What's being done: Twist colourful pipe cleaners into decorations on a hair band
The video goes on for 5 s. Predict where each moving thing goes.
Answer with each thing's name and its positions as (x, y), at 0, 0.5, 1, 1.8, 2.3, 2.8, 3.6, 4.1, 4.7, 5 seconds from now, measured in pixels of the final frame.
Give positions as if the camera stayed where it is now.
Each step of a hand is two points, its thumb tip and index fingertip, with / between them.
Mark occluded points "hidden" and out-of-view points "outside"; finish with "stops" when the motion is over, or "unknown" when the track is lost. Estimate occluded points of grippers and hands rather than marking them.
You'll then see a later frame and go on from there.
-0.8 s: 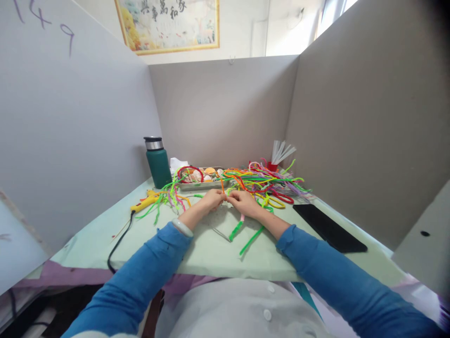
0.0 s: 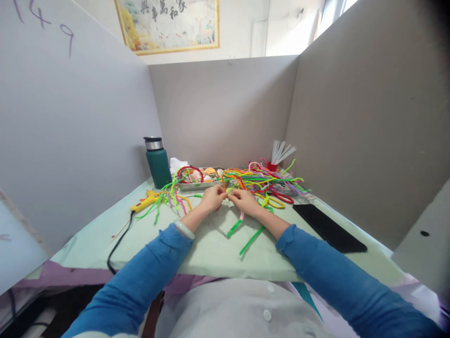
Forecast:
left hand: (226, 195)/(225, 196) (227, 194)/(228, 194) (227, 194)/(228, 194) (227, 197)/(229, 197) (229, 196)/(229, 199) (229, 191)/(229, 194) (230, 196)/(227, 201) (233, 200)/(225, 207) stops

